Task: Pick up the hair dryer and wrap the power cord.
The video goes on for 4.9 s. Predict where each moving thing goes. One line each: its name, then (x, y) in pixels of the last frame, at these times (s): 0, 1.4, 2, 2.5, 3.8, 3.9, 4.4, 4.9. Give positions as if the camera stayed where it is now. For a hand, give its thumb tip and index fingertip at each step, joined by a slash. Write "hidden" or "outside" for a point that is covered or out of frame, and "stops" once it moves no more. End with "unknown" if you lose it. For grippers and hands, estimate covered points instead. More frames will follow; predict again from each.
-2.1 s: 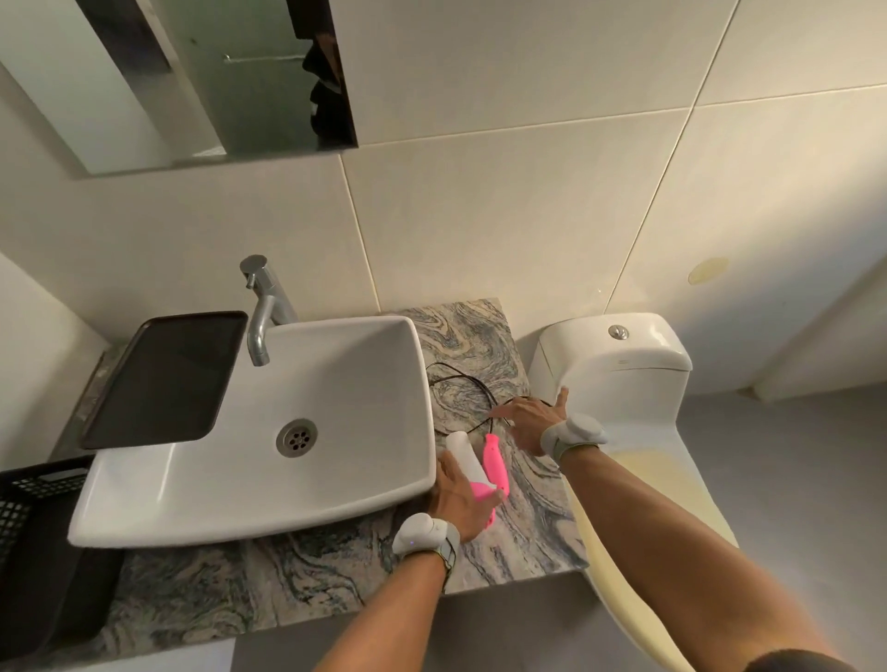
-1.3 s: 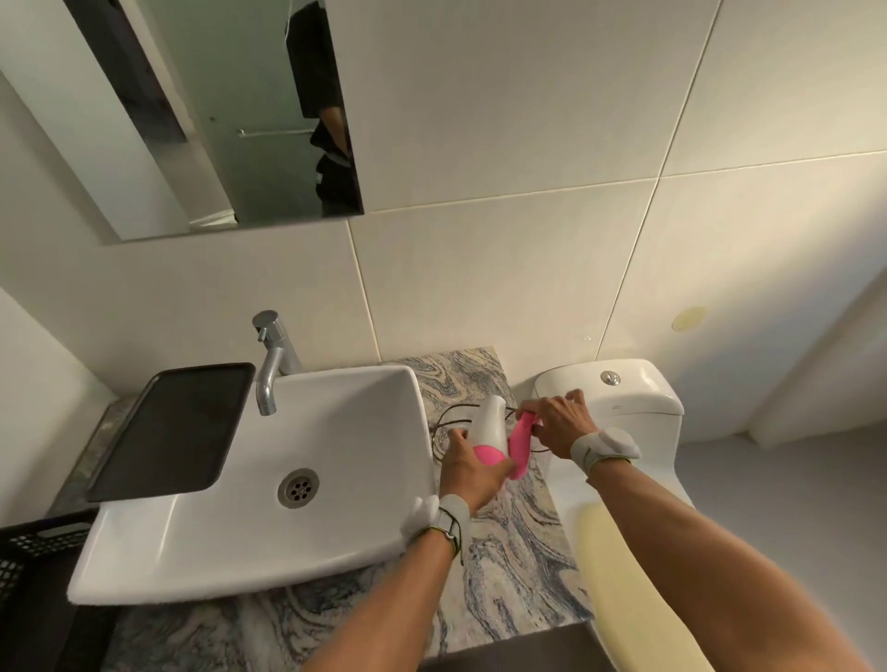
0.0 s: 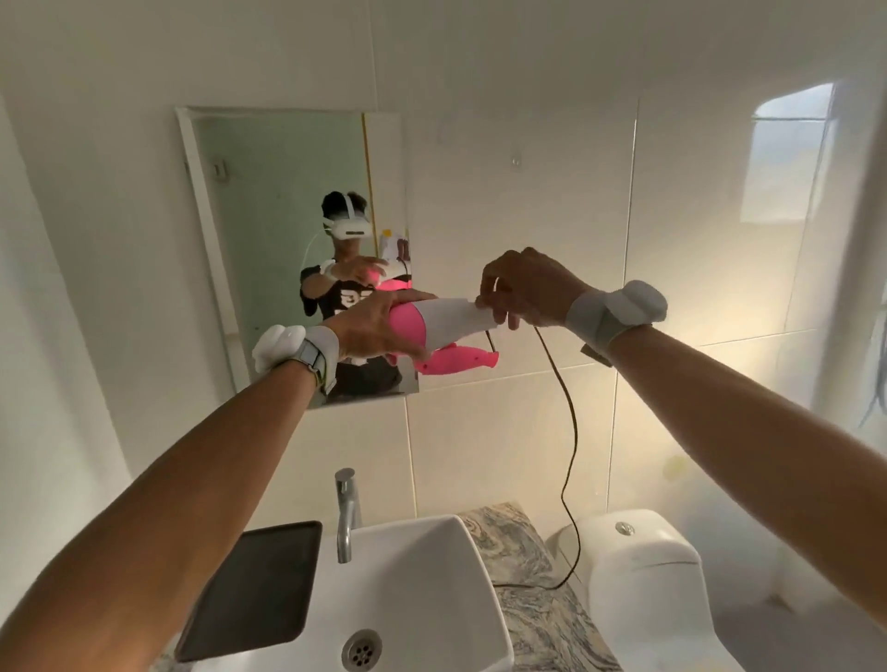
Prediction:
pink and white hair dryer: (441, 330) (435, 288) (431, 304) (420, 316) (349, 334) (348, 332) (348, 315) (346, 359)
left hand: (425, 362)/(436, 301) (418, 323)/(425, 261) (410, 336)/(427, 283) (401, 347)/(413, 291) (326, 366)/(346, 306) (327, 365)/(340, 304) (328, 348)/(340, 297) (324, 390)/(347, 337)
right hand: (480, 298)/(491, 307) (486, 275)/(495, 300) (480, 355)/(478, 365) (457, 263)/(466, 260) (392, 287)/(390, 278) (390, 268)/(391, 252) (398, 363)/(397, 388) (408, 380)/(412, 373)

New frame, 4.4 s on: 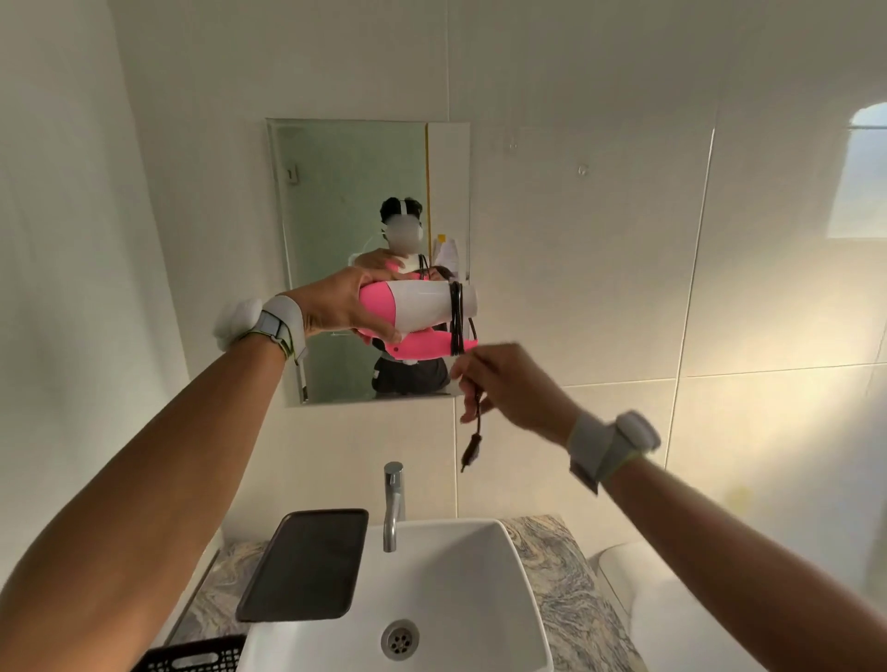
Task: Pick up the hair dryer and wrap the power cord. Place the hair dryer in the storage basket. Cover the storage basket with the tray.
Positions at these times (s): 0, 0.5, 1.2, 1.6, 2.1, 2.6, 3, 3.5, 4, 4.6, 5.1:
pink and white hair dryer: (417, 313) (411, 355) (418, 350) (404, 367) (376, 385) (365, 377) (279, 443) outside outside outside outside
left hand: (396, 343)/(407, 296) (391, 382)/(413, 334) (392, 378)/(418, 325) (383, 400)/(401, 349) (353, 417)/(368, 366) (346, 408)/(351, 361) (262, 499)/(255, 439) outside/(106, 641) outside outside (232, 568)/(247, 547)
right hand: (461, 362)/(458, 385) (465, 380)/(469, 373) (464, 320)/(445, 316) (444, 332)/(442, 338) (411, 393)/(412, 332) (398, 369)/(392, 360) (294, 415)/(296, 409) (141, 627)/(151, 611) outside (166, 664)/(179, 654) (305, 532)/(326, 517)

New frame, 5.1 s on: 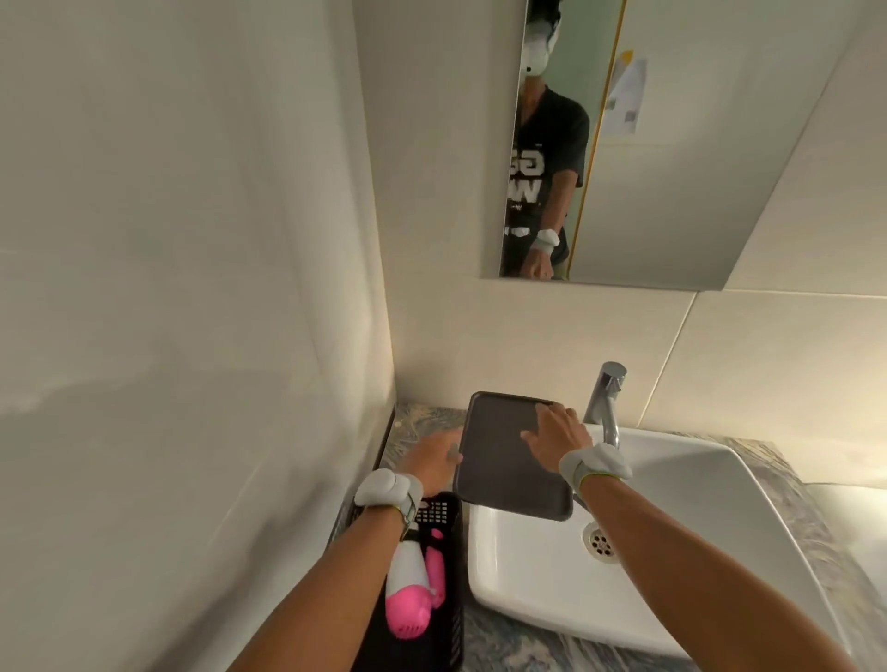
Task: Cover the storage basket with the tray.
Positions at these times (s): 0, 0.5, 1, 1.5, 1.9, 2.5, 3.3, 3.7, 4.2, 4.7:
dark rectangular tray: (513, 454) (504, 462) (420, 533) (394, 589) (401, 580) (401, 568) (403, 556) (414, 508) (421, 450) (427, 412)
black perforated storage basket: (413, 593) (413, 593) (413, 593) (413, 593) (413, 593) (413, 593) (413, 593) (393, 591) (405, 518) (414, 468)
left hand: (455, 453)/(460, 431) (459, 465)/(455, 451) (403, 530)/(373, 481) (379, 620)/(349, 563) (386, 624)/(357, 570) (349, 577)/(349, 549) (347, 580)/(355, 555) (366, 549)/(375, 508) (386, 494)/(390, 455) (399, 450)/(403, 419)
right hand: (522, 429)/(539, 414) (525, 482)/(551, 471) (426, 581)/(467, 532) (400, 667)/(441, 609) (436, 623)/(446, 589) outside/(412, 622) (410, 620)/(416, 584) (416, 555)/(421, 541) (427, 495)/(433, 482) (438, 446)/(440, 437)

